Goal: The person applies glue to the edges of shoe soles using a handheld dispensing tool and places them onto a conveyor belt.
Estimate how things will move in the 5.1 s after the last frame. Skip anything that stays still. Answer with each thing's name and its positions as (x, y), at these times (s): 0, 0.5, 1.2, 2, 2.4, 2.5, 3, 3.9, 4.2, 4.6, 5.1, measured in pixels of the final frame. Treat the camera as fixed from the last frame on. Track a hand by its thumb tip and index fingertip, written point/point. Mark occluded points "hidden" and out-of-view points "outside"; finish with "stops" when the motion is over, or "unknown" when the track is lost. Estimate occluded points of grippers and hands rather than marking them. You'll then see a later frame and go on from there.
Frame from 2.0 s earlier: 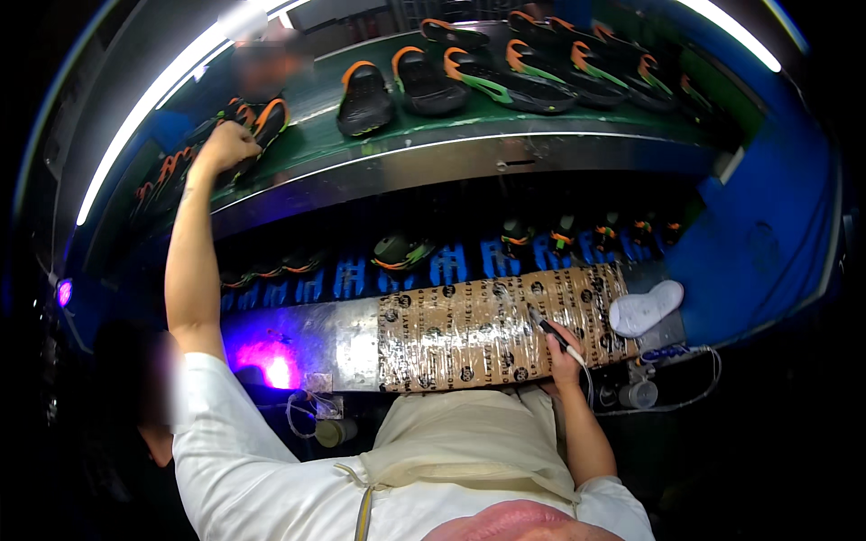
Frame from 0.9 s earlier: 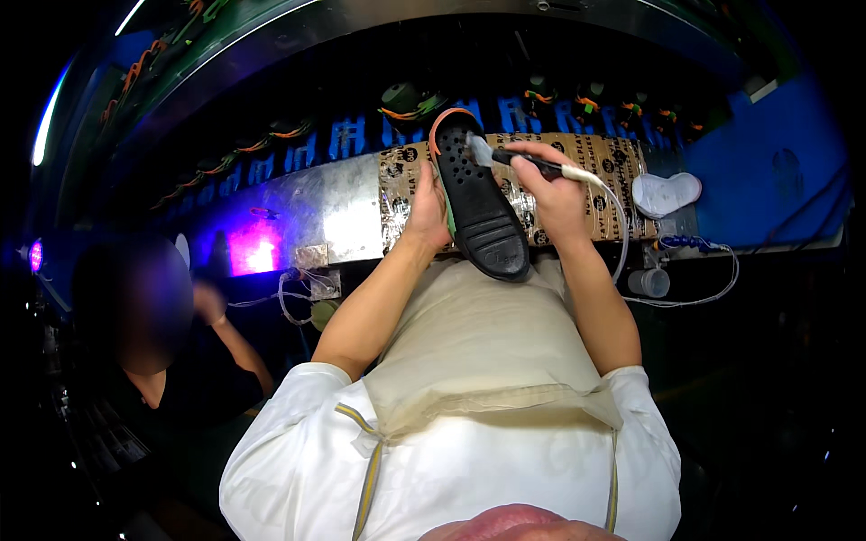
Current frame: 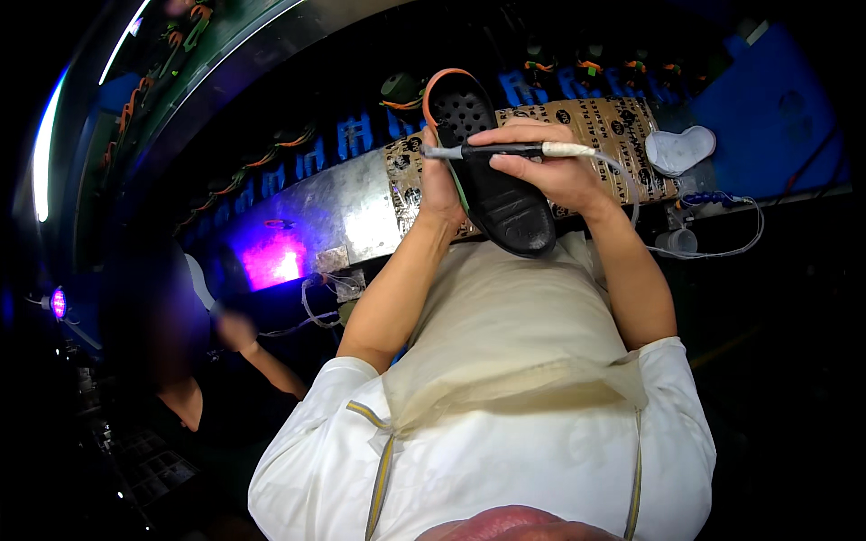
glue brush pen with tube: (506, 150) (517, 155) (551, 212) (568, 205) (570, 192) (570, 181) (586, 156) (558, 186) (558, 179) (591, 164) (589, 172)
black sole with orange and green trim: (487, 165) (467, 141) (465, 103) (532, 119) (510, 124) (498, 123) outside outside outside outside hidden
black sole with orange and green trim: hidden hidden hidden hidden hidden hidden hidden outside outside (331, 71) (498, 217)
left hand: (425, 128)/(483, 116) (393, 106)/(461, 90) (394, 8)/(474, 3) (580, 43)/(551, 68) (550, 47)/(529, 77) (536, 42)/(522, 75) outside outside outside/(174, 10) (251, 54)/(257, 44) (443, 163)/(510, 161)
right hand: (493, 155)/(479, 130) (493, 176)/(480, 153) (522, 224)/(503, 201) (549, 217)/(521, 198) (554, 204)/(527, 180) (552, 193)/(528, 166) (582, 170)/(567, 137) (550, 184)/(551, 164) (548, 179)/(547, 159) (580, 162)/(581, 145) (579, 170)/(569, 153)

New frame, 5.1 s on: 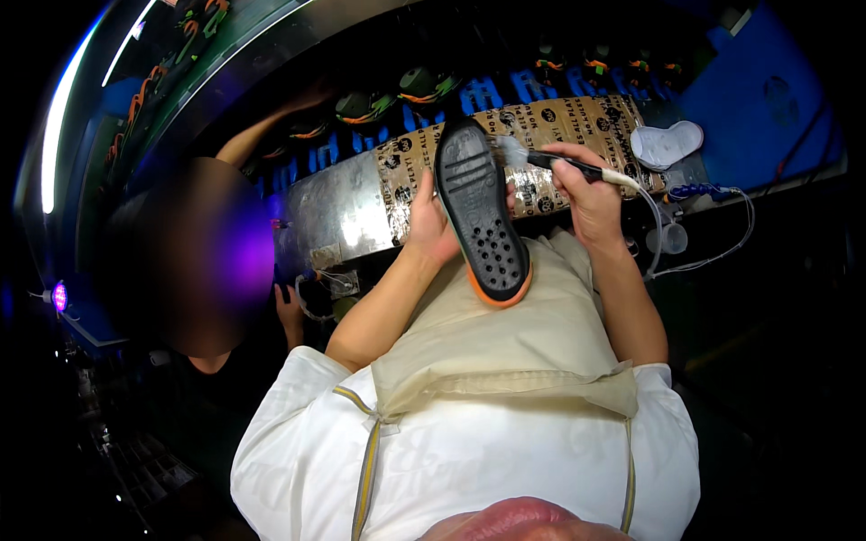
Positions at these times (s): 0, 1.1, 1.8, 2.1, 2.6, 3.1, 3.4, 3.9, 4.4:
glue brush pen with tube: (566, 164) (522, 145) (540, 173) (534, 217) (535, 184) (531, 212) (549, 215) (550, 229) (553, 212)
black sole with orange and green trim: (480, 212) (474, 160) (414, 128) (431, 106) (421, 88) (458, 96) (547, 111) (530, 146) (495, 152)
left hand: (426, 161)/(491, 158) (409, 119)/(461, 102) (337, 99)/(422, 68) (340, 54)/(451, 35) (327, 46)/(431, 15) (360, 4)/(483, 1) (562, 28)/(572, 74) (597, 78)/(572, 99) (539, 72)/(535, 109)
right hand: (556, 161)/(546, 146) (499, 168)/(489, 140) (527, 188)/(515, 159) (516, 219)/(500, 196) (515, 193)/(505, 165) (518, 220)/(498, 189) (532, 223)/(509, 195) (543, 228)/(519, 203) (543, 216)/(521, 192)

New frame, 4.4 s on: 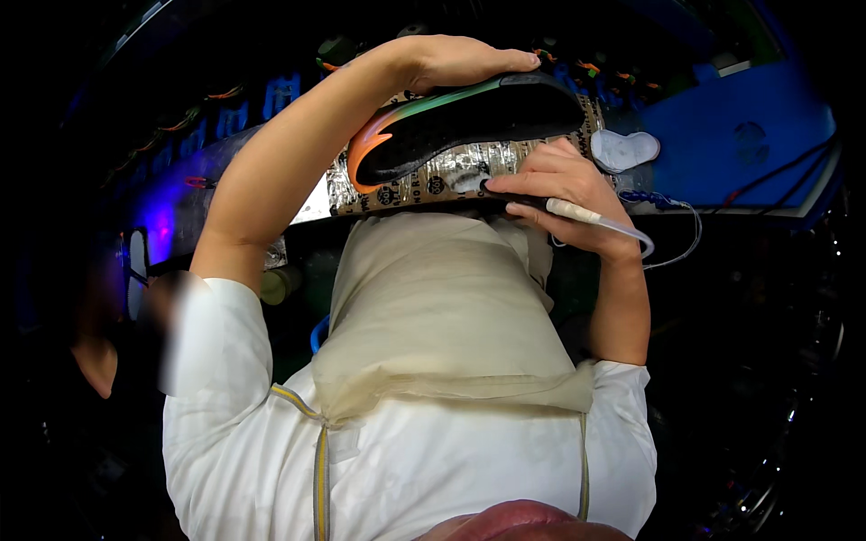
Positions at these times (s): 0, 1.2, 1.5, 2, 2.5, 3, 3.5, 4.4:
glue brush pen with tube: (528, 200) (532, 154) (528, 157) (528, 160) (536, 151) (539, 147) (490, 126) (483, 148)
black sole with orange and green trim: (464, 128) outside hidden hidden hidden hidden hidden hidden
black sole with orange and green trim: hidden hidden hidden hidden outside (430, 197) (449, 138) (415, 117)
left hand: (546, 61)/(519, 94) outside/(371, 3) unknown
right hand: (515, 202)/(499, 176) (527, 151)/(525, 142) (521, 157)/(522, 146) (516, 156)/(517, 145) (527, 149)/(529, 138) (528, 142)/(521, 129) (472, 125)/(467, 107) (456, 163)/(445, 134)

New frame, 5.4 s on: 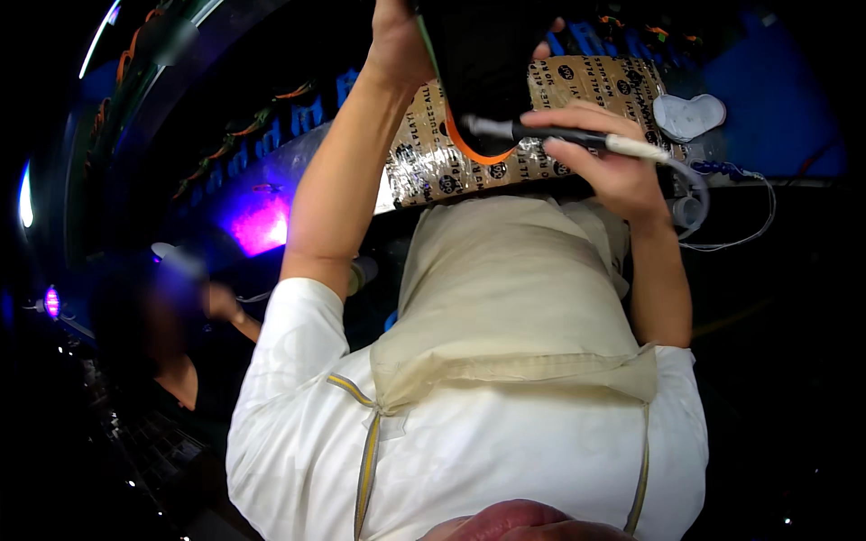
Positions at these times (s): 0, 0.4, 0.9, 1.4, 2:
glue brush pen with tube: (566, 137) (559, 178) (549, 177) (568, 152) (612, 116)
black sole with orange and green trim: (480, 61) (553, 72) (527, 90) (511, 82) (442, 139)
left hand: outside outside/(610, 28) (595, 10)/(569, 51) outside/(548, 39) (392, 150)/(420, 160)
right hand: (548, 160)/(527, 132) (541, 189)/(516, 159) (546, 192)/(519, 169) (557, 168)/(536, 139) (604, 114)/(601, 99)

